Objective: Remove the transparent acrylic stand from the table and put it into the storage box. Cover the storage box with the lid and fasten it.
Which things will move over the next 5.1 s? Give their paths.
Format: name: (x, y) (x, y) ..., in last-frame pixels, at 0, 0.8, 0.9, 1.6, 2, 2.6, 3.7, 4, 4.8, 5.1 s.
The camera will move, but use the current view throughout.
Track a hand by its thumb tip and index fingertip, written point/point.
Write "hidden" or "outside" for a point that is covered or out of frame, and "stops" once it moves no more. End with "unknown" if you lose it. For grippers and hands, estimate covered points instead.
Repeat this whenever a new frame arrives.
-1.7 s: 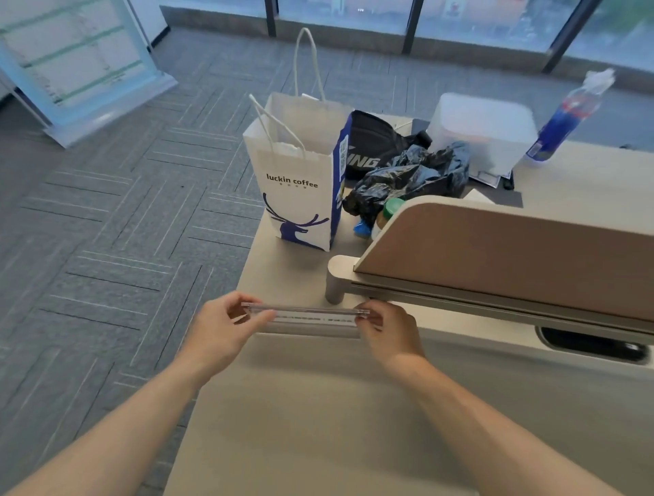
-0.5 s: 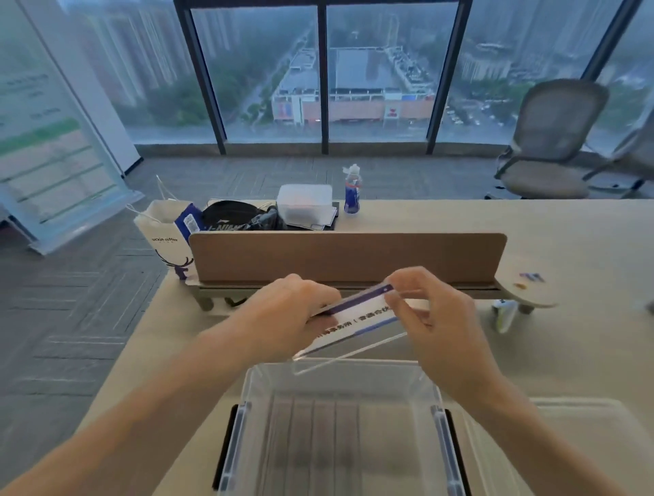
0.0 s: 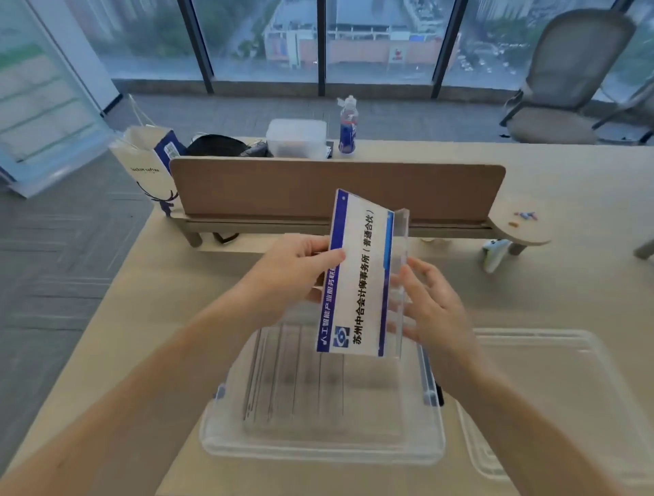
transparent acrylic stand with printed card: (363, 276) (376, 374) (377, 374) (369, 372) (366, 368) (365, 370) (368, 366) stops
left hand: (344, 251)/(357, 255) (370, 358)/(371, 378) (371, 359)/(371, 378) (370, 357)/(369, 374) (364, 360)/(364, 371) (366, 360)/(366, 372) (341, 363)/(341, 369) (344, 363)/(341, 370) (447, 276)/(438, 284) (520, 290)/(505, 305)
right hand: (402, 268)/(398, 257) (383, 367)/(394, 357) (383, 369)/(392, 360) (374, 369)/(367, 369) (368, 370)/(363, 369) (369, 369)/(372, 361) (373, 370)/(372, 361) (373, 369)/(373, 360) (509, 298)/(496, 297) outside/(640, 327)

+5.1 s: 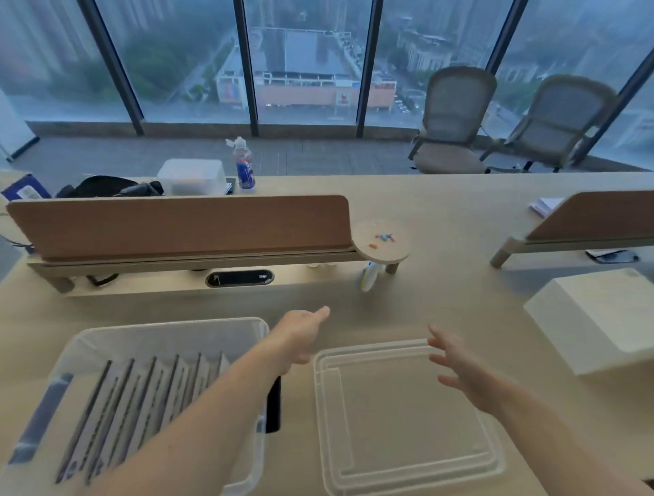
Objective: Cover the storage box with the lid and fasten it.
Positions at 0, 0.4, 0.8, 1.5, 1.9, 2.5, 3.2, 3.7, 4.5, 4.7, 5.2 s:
clear plastic box lid: (404, 414) (404, 414) (397, 412) (393, 389) (394, 353) (380, 223) (161, 220) (110, 221) (81, 245) (81, 266) (127, 348)
left hand: (326, 305)/(324, 321) (349, 342)/(329, 354) (341, 387)/(333, 397) (334, 379)/(338, 374) (326, 342)/(329, 337) (286, 208)/(258, 192) (9, 207)/(2, 189) outside outside outside outside
right hand: (430, 325)/(426, 328) (500, 344)/(494, 349) (476, 369)/(472, 374) (469, 371)/(458, 364) (481, 344)/(465, 332) (514, 207)/(495, 189) (282, 199)/(271, 186) (248, 196)/(222, 204) (193, 216)/(179, 218) (217, 254)/(209, 246) (228, 326)/(234, 326)

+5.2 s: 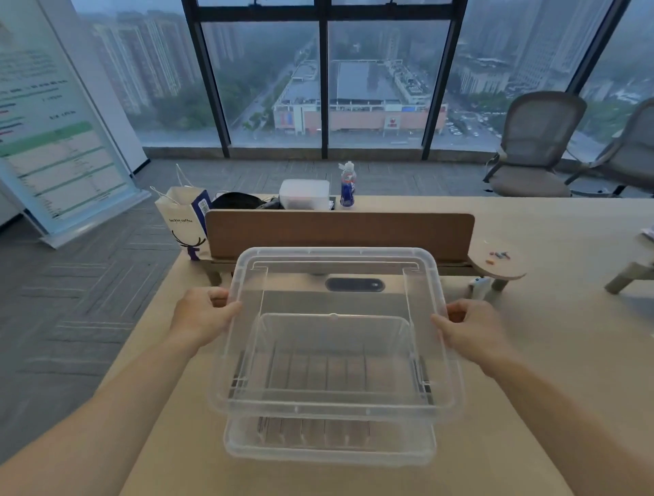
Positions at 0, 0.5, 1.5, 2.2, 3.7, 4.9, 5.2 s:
clear plastic box lid: (336, 327) (332, 375) (331, 381) stops
left hand: (243, 304)/(239, 299) (253, 356)/(252, 352) (252, 360)/(250, 356) (255, 363)/(252, 369) (254, 370)/(254, 367) (256, 357)/(251, 372) (292, 346)/(277, 313)
right hand: (429, 315)/(431, 316) (415, 367)/(417, 369) (414, 374)/(416, 376) (410, 374)/(432, 372) (413, 371)/(414, 371) (406, 369)/(414, 378) (373, 375)/(385, 335)

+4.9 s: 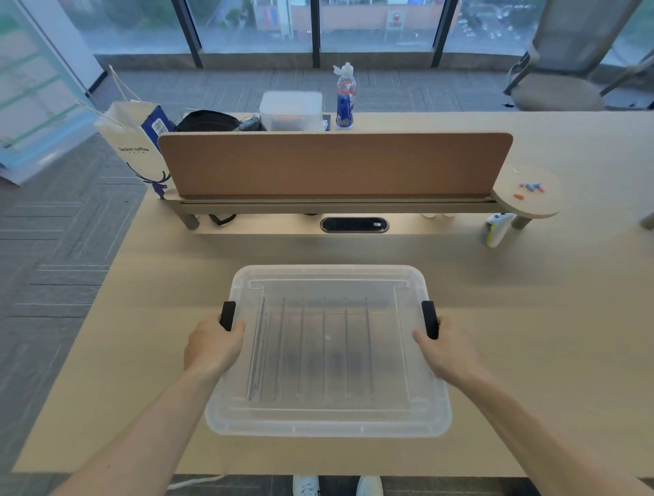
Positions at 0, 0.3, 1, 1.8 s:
left hand: (238, 321)/(233, 337) (280, 310)/(258, 270) (330, 340)/(326, 292) (332, 335)/(328, 289)
right hand: (418, 333)/(426, 341) (380, 343)/(394, 294) (335, 343)/(343, 297) (335, 341)/(338, 288)

